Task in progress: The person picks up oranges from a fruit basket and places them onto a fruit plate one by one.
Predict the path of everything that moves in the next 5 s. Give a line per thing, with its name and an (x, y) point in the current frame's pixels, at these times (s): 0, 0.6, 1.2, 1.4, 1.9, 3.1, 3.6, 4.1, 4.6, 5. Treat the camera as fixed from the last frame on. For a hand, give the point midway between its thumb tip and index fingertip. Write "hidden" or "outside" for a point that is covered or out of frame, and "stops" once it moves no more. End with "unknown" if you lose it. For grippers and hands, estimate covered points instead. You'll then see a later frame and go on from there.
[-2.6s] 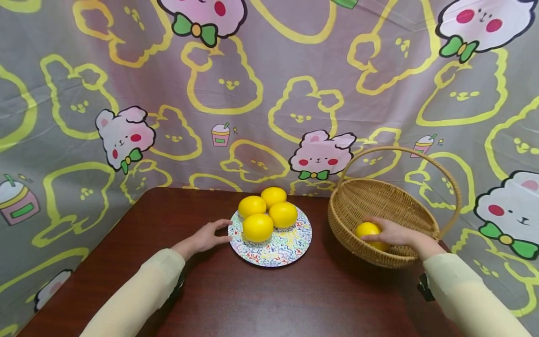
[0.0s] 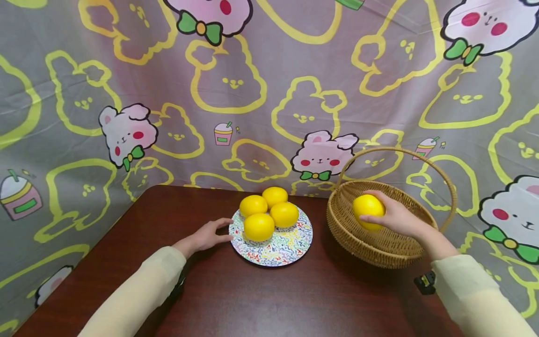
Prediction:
yellow-orange citrus fruit: (369, 211) (362, 206) (346, 209) (338, 210) (322, 213) (295, 228) (290, 233) (288, 236) stops
right hand: (363, 205) (356, 201) (337, 205) (331, 207) (314, 210) (290, 227) (285, 232) (283, 236) stops

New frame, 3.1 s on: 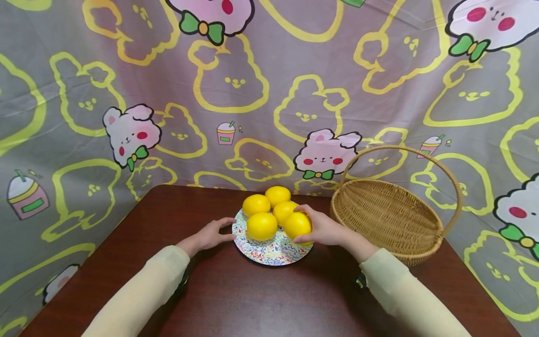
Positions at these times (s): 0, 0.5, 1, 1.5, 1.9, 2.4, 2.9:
yellow-orange citrus fruit: (298, 227) (293, 232) (291, 236) stops
right hand: (293, 226) (288, 232) stops

